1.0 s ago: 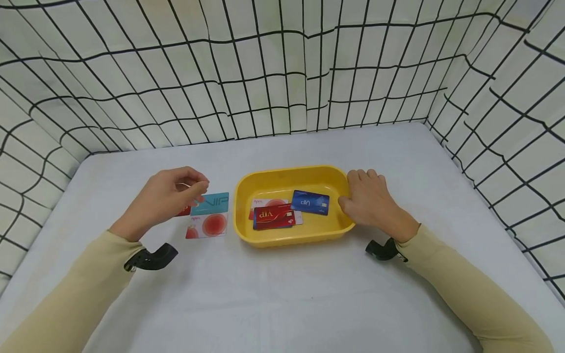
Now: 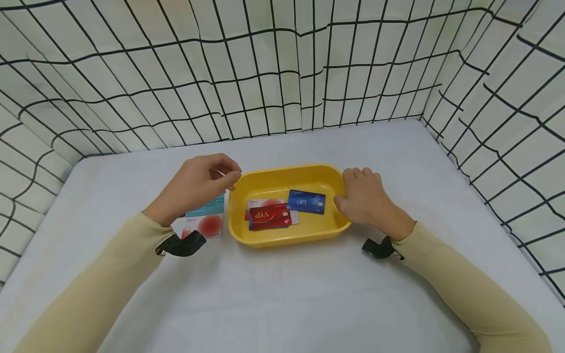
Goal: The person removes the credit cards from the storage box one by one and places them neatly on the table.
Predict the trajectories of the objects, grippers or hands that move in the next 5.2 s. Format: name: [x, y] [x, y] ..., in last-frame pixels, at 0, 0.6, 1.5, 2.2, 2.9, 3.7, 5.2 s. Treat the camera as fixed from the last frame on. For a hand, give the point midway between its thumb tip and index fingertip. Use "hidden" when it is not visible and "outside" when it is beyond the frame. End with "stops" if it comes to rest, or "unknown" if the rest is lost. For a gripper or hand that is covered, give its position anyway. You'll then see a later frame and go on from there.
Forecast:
left hand: [230, 177] [250, 169] [276, 176] [289, 187] [291, 191] [290, 200] [292, 205]

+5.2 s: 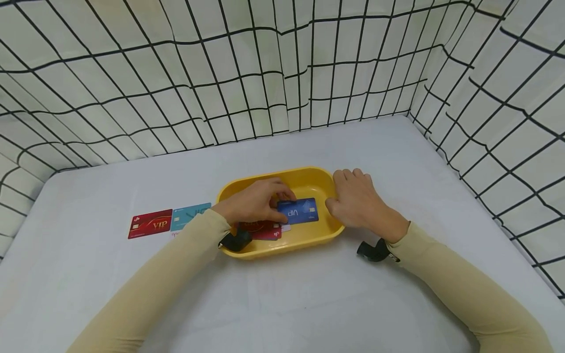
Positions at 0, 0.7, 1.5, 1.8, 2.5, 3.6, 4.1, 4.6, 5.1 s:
blue VIP card: [298, 211] [298, 210] [300, 215] [301, 209] [303, 201] [300, 198] [289, 193] [281, 191] [265, 190]
left hand: [282, 211] [281, 209] [283, 208] [283, 203] [281, 197] [276, 192] [264, 187] [253, 184] [238, 183]

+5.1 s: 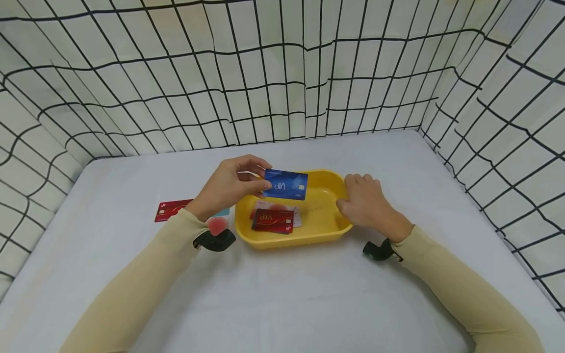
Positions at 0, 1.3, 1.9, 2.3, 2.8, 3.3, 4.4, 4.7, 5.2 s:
blue VIP card: [285, 185] [245, 188] [221, 189] [206, 190] [187, 191] [175, 193] [144, 196] [141, 199] [134, 204]
left hand: [261, 179] [219, 180] [193, 183] [179, 185] [162, 185] [151, 190] [122, 192] [115, 193] [109, 198]

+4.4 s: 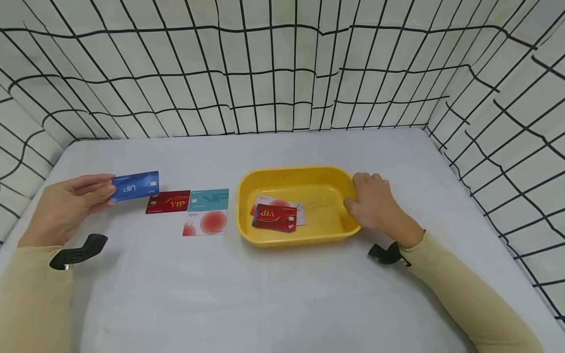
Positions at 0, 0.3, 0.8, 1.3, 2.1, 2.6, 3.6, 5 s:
blue VIP card: [134, 186] [131, 190] [123, 194] [123, 199] [124, 204] [124, 205] [136, 209] [136, 209]
left hand: [109, 181] [101, 182] [94, 187] [91, 190] [97, 197] [95, 197] [89, 184] [176, 158]

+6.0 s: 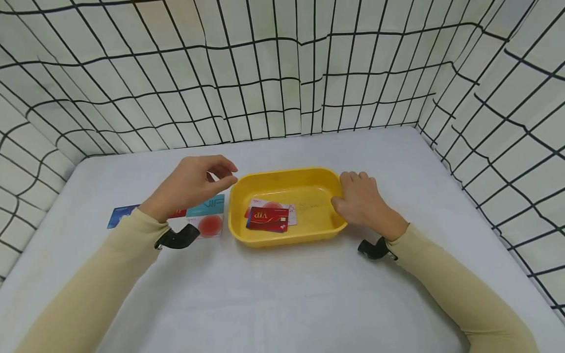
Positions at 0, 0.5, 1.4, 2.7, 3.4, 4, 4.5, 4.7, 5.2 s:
red VIP card: [268, 219] [268, 219] [268, 219] [271, 218] [272, 216] [275, 212] [277, 210] stops
left hand: [226, 178] [247, 189] [266, 206] [266, 216] [266, 213] [268, 210] [264, 203] stops

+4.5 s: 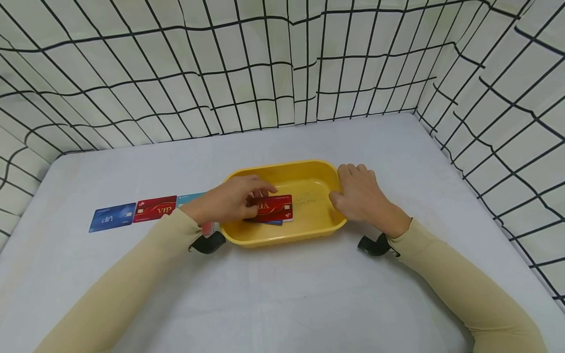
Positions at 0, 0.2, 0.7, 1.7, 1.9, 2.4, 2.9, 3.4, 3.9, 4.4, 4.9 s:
left hand: [257, 201] [257, 199] [258, 198] [259, 202] [259, 198] [255, 195] [256, 195] [255, 190] [252, 193] [249, 193] [244, 193]

